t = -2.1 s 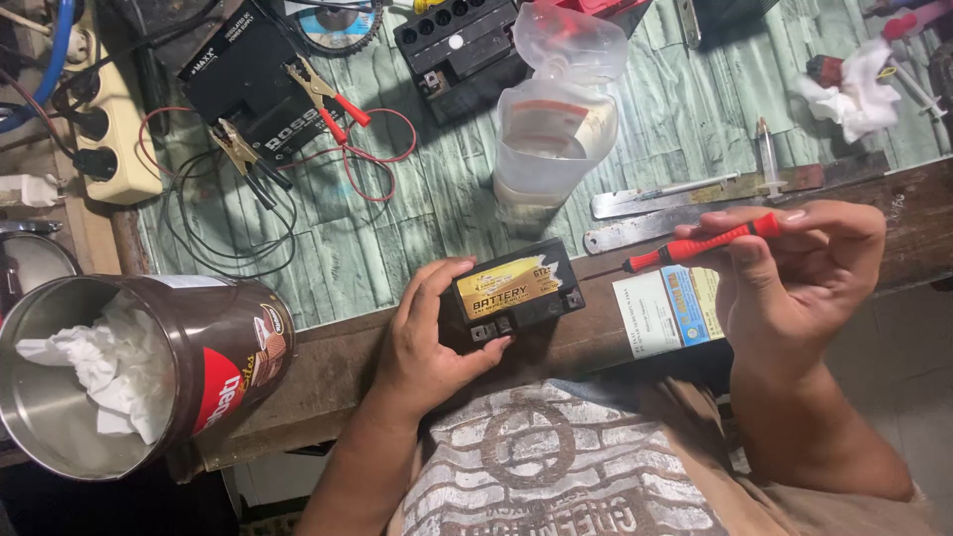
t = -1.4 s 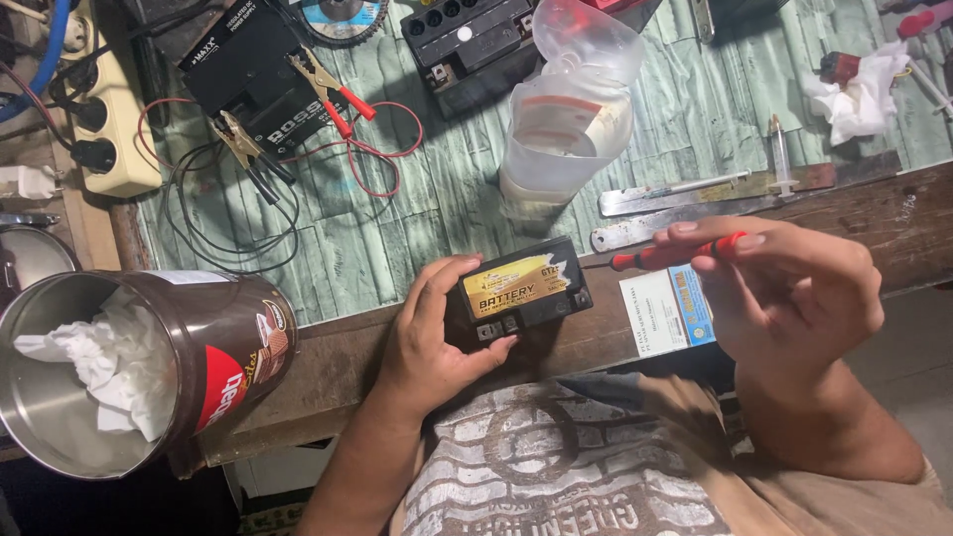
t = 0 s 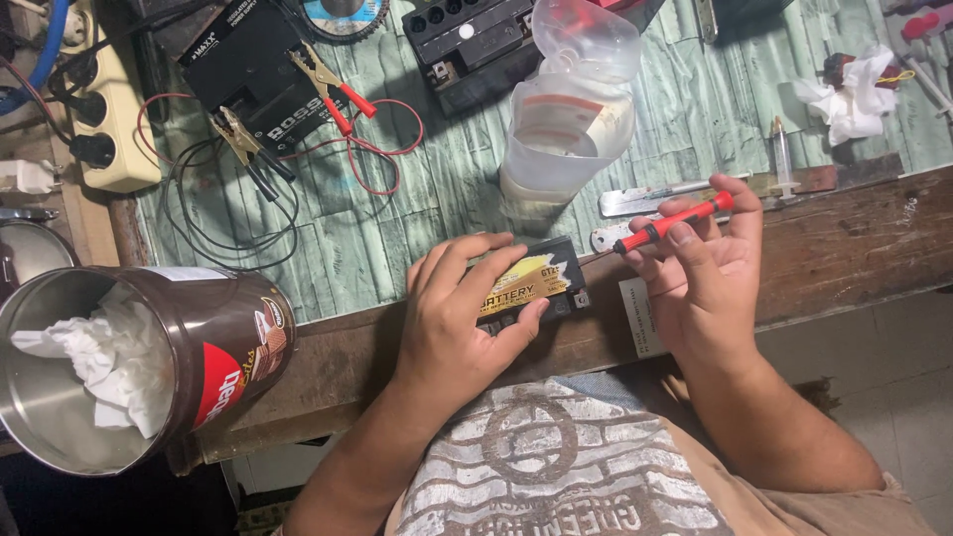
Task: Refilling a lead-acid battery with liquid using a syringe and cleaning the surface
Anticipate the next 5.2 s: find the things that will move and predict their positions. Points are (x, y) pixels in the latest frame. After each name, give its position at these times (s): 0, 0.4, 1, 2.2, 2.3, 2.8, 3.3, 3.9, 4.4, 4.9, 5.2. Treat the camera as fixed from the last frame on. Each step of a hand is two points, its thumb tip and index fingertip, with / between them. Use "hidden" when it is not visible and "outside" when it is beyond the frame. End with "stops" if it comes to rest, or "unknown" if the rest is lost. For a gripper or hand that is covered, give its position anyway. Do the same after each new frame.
red and black screwdriver: (657, 229) (681, 238) (878, 163) (844, 148) stops
black battery cover with yellow label: (524, 284) (529, 281) (527, 281) (514, 285) (513, 284) (515, 282) (515, 272) (755, 219) (726, 133) (684, 119) (679, 122)
left hand: (539, 299)/(524, 252) (545, 292)/(527, 258) (549, 286)/(528, 254) (513, 300)/(498, 257) (486, 310)/(483, 262) (479, 313)/(473, 267) (435, 303)/(461, 260) (418, 304)/(420, 262) (495, 332)/(465, 266) (495, 327)/(472, 258) (496, 326)/(473, 256)
right hand: (676, 226)/(714, 185) (705, 239)/(780, 196) (892, 163)/(937, 181) (573, 295)/(557, 251) (571, 292)/(564, 250) (566, 294)/(566, 252) (570, 282)/(576, 235) (779, 256)/(768, 218) (765, 184)/(787, 185) (713, 151)/(728, 145) (708, 155)/(714, 143)

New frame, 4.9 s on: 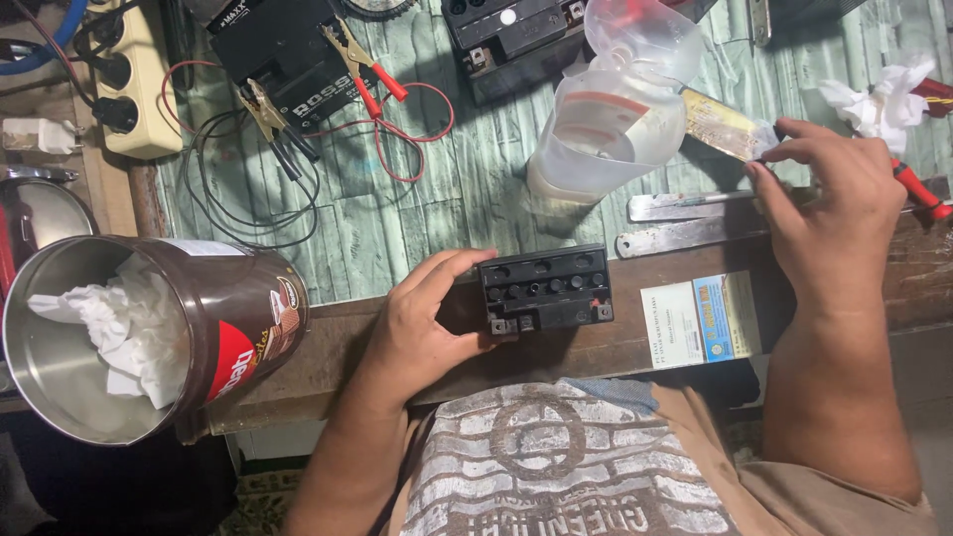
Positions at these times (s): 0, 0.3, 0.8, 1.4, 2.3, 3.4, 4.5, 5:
black battery cover with yellow label: (728, 128) (722, 130) (717, 144) stops
thin syringe with blue needle hub: (715, 198) (715, 198) (715, 198) (751, 216) (771, 283) (648, 277) (568, 366) (576, 365)
left hand: (511, 327)/(494, 255) (512, 326)/(495, 254) (516, 331)/(494, 255) (518, 337)/(490, 259) (451, 352)/(448, 260) (596, 238)/(610, 239) (532, 357)/(539, 349) (506, 344)/(509, 298)
right hand: (753, 162)/(770, 158) (746, 166)/(755, 155) (859, 230)/(842, 193) (787, 220)/(787, 198) (823, 290)/(828, 266) (685, 281)/(758, 284) (629, 466)/(607, 406) (636, 460)/(612, 402)

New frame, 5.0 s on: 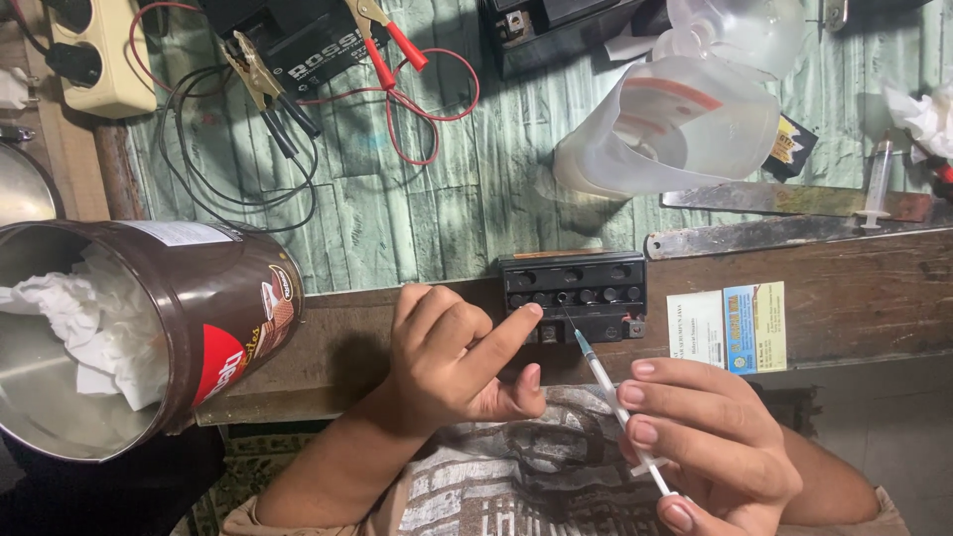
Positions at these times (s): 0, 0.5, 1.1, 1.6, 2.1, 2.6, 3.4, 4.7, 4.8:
thin syringe with blue needle hub: (610, 393) (619, 394) (622, 345) (597, 326) (586, 322) (592, 329) (594, 332) (603, 330) (604, 331)
left hand: (534, 366)/(536, 311) (552, 355)/(544, 300) (546, 319)/(558, 307) (582, 333)/(596, 292) (568, 323)/(586, 294) (570, 327)/(589, 305) stops
right hand: (669, 498)/(644, 431) (681, 500)/(656, 432) (648, 399)/(681, 402) (619, 354)/(615, 334) (623, 344)/(616, 324) (622, 359)/(617, 342) (647, 367)/(657, 352) (724, 399)/(712, 389) (725, 396)/(724, 394)

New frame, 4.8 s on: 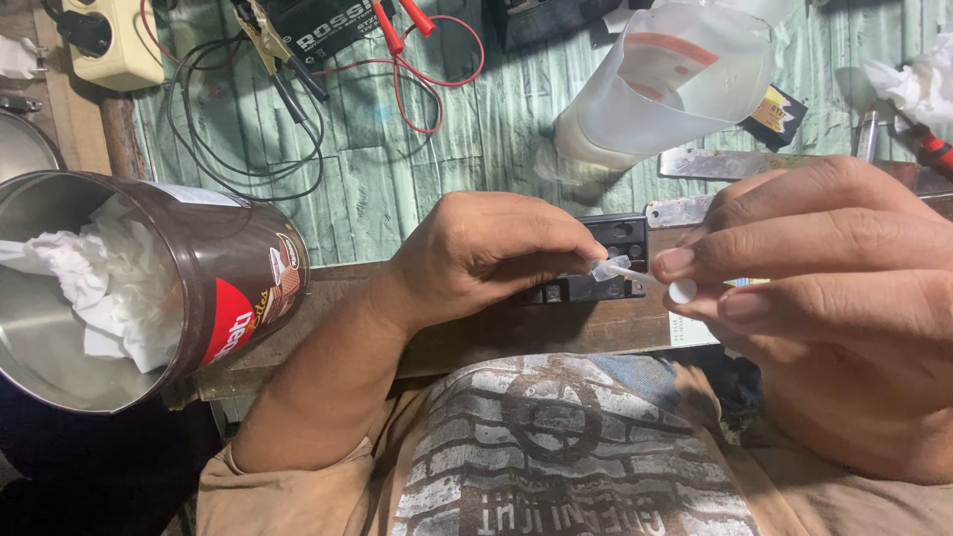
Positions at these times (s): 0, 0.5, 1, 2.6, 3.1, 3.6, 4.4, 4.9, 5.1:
thin syringe with blue needle hub: (610, 268) (612, 268) (613, 264) hidden (813, 20) (819, 24) (845, 1) outside outside
left hand: (581, 275)/(598, 251) (582, 274)/(598, 253) (582, 273)/(601, 250) (454, 174)/(524, 148) (462, 173)/(527, 154) (465, 175)/(529, 157) (470, 174)/(530, 158) stops
right hand: (728, 315)/(727, 312) (689, 276)/(761, 329) (698, 273)/(708, 257) unknown

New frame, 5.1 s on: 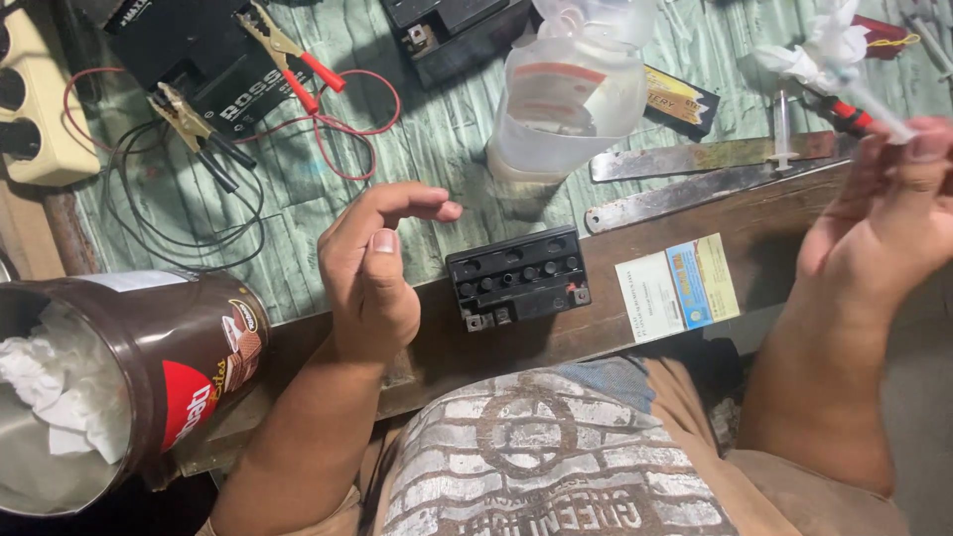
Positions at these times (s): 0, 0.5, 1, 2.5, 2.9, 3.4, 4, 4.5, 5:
thin syringe with blue needle hub: (879, 113) (846, 144) (861, 145) (876, 97) (876, 97) (876, 97) hidden hidden hidden
wider syringe with orange needle hub: (782, 130) (782, 130) (782, 130) (779, 126) (797, 137) (659, 262) (637, 293) (596, 328) (587, 318)
left hand: (384, 230)/(441, 203) (396, 229)/(439, 204) (402, 227)/(441, 204) (401, 228)/(440, 205) (393, 229)/(438, 206) (395, 269)/(422, 261) (593, 320)/(577, 327) (577, 335)/(605, 318) (577, 334)/(591, 314)
right hand: (934, 145)/(926, 141) (897, 147)/(902, 156) (912, 148)/(916, 159) (748, 170)/(780, 145) (808, 171)/(819, 162) (709, 296)/(735, 269) (678, 328)/(690, 313) (623, 398)/(633, 390) (622, 406)/(632, 405)

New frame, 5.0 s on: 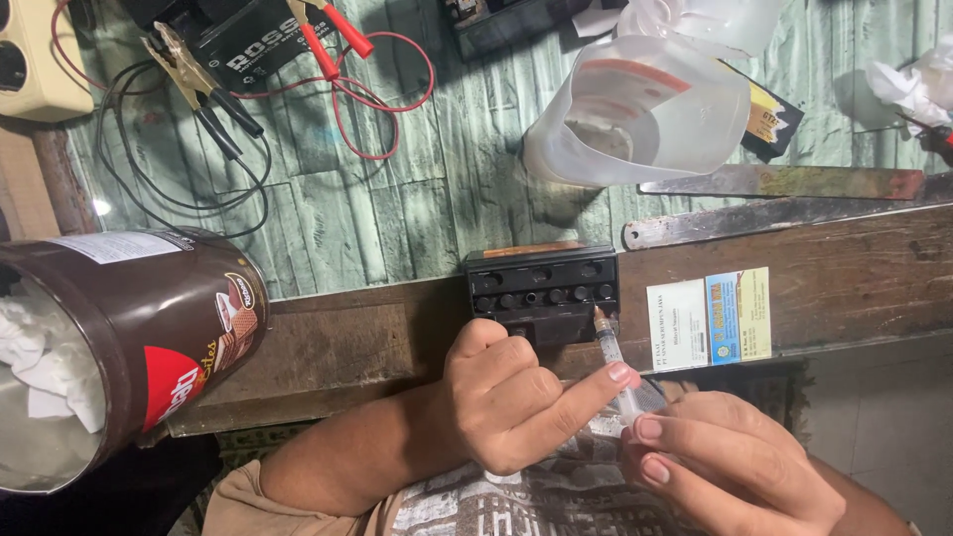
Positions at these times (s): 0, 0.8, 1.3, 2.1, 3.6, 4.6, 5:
left hand: (604, 381)/(624, 361) (615, 374)/(623, 358) (608, 375)/(623, 359) (605, 376)/(622, 357) (602, 363)/(618, 351) stops
right hand: (637, 455)/(651, 462) (628, 437)/(676, 477) (626, 447)/(672, 480) (631, 459)/(673, 483) (647, 475)/(655, 467) (653, 481)/(636, 440) (652, 496)/(637, 448)

